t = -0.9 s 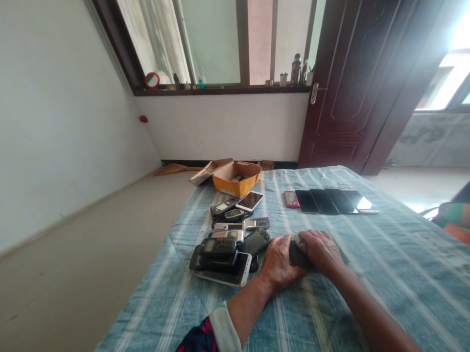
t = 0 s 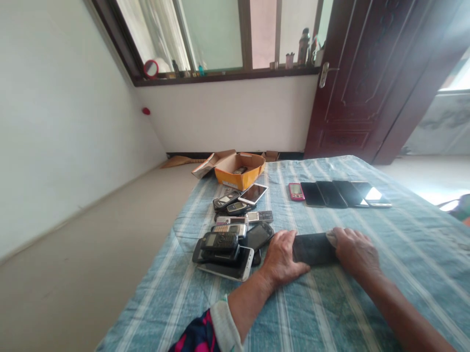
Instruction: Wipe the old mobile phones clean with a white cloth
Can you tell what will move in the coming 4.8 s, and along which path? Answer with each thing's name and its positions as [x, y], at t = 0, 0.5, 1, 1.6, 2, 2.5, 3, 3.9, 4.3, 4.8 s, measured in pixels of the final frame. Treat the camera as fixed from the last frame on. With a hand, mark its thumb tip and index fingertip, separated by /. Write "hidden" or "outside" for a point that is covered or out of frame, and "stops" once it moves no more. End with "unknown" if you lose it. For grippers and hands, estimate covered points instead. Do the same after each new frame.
black smartphone: [319, 248] [321, 248] [318, 246] [310, 245] [317, 246] [320, 249] [319, 248] [316, 245] stops
small white cloth: [332, 239] [338, 248] [333, 243] [311, 226] [298, 233] [336, 236] [333, 241] [332, 241] [330, 240] [337, 241]
right hand: [341, 239]/[335, 238] [345, 249]/[342, 252] [343, 244]/[338, 245] [316, 224]/[312, 226] [306, 231]/[300, 234] [342, 235]/[334, 233] [342, 241]/[336, 241] [342, 243]/[335, 242] [337, 244]/[330, 241] [340, 238]/[336, 241]

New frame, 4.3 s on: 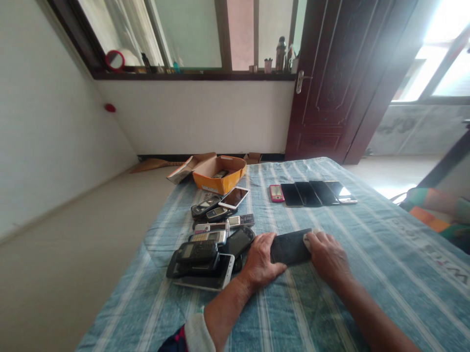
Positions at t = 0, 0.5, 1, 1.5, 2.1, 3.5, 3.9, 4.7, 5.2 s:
small white cloth: [308, 241] [314, 241] [288, 250] [293, 251] [282, 250] [307, 241] [284, 248] [285, 249] [293, 247]
right hand: [314, 243]/[308, 241] [316, 237]/[314, 241] [291, 261]/[282, 256] [301, 259]/[288, 258] [292, 265]/[277, 253] [314, 254]/[297, 243] [294, 264]/[277, 252] [298, 264]/[279, 254] [304, 262]/[286, 252]

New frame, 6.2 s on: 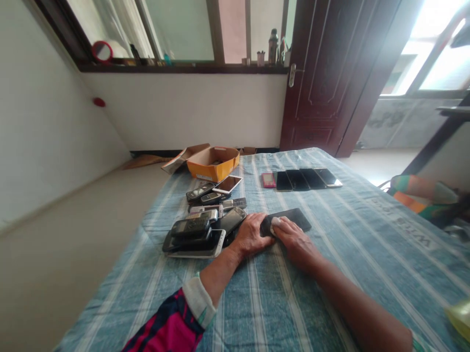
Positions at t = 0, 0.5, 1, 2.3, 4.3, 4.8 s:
small white cloth: [275, 225] [274, 227] [274, 228] [286, 226] stops
right hand: [284, 237]/[268, 229] [286, 236]/[268, 232] [280, 238]/[268, 233] [292, 233]/[280, 230] stops

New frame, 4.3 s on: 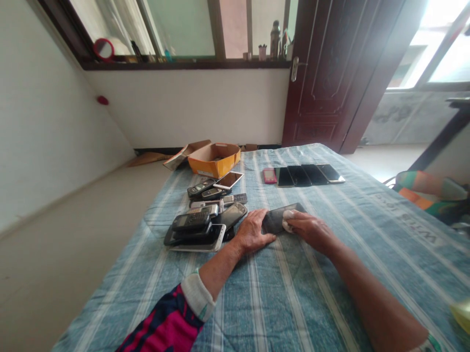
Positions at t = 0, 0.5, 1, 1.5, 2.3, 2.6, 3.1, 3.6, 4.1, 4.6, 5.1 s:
small white cloth: [288, 220] [286, 220] [282, 221] [277, 222] [276, 222] [282, 222] [288, 219] [286, 221] [277, 221] [274, 220] [272, 218]
right hand: [293, 227]/[282, 225] [290, 227]/[281, 227] [286, 228]/[278, 229] [281, 230]/[272, 230] [282, 231]/[273, 231] [285, 229]/[277, 229] [291, 227]/[284, 226] [291, 227]/[282, 225] [281, 230]/[274, 230] [273, 234]/[268, 232] [269, 231]/[267, 233]

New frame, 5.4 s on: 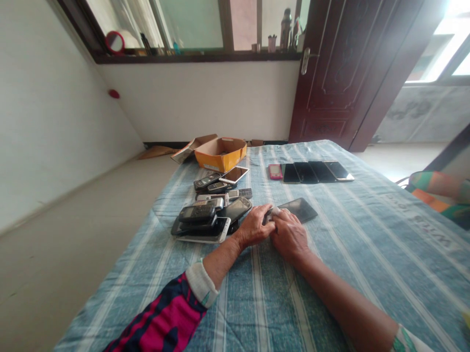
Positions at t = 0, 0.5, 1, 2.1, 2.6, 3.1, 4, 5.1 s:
small white cloth: [275, 212] [277, 213] [277, 215] [279, 216] [278, 219] [288, 230] [288, 225] [296, 215]
left hand: [272, 224]/[276, 209] [275, 227]/[278, 216] [275, 226]/[278, 217] [279, 225]/[277, 215] [275, 223]/[280, 217] [282, 224]/[284, 226] [284, 218]/[275, 219] [284, 233]/[276, 210]
right hand: [274, 224]/[269, 225] [279, 226]/[270, 225] [279, 226]/[272, 227] [282, 223]/[275, 227] [281, 221]/[274, 218] [290, 234]/[279, 220] [288, 227]/[283, 210] [303, 219]/[295, 222]

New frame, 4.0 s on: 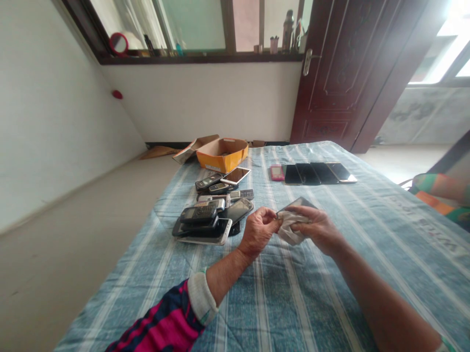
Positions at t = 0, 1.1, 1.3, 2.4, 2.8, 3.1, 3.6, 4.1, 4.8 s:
small white cloth: [290, 227] [298, 216] [285, 224] [303, 212] [308, 210] [286, 219] [284, 219] [277, 211] [303, 203]
left hand: [287, 220]/[278, 221] [286, 235]/[278, 212] [288, 238]/[280, 217] [287, 240]/[282, 216] [288, 240]/[283, 217] [288, 238]/[281, 217] [288, 238]/[281, 217] [289, 238]/[279, 212] [286, 240]/[277, 209]
right hand: [290, 229]/[285, 212] [305, 221]/[297, 224] [294, 232]/[286, 235] [308, 220]/[301, 219] [313, 217]/[305, 215] [290, 226]/[285, 227] [288, 226]/[282, 227] [283, 221]/[271, 220] [312, 211]/[303, 209]

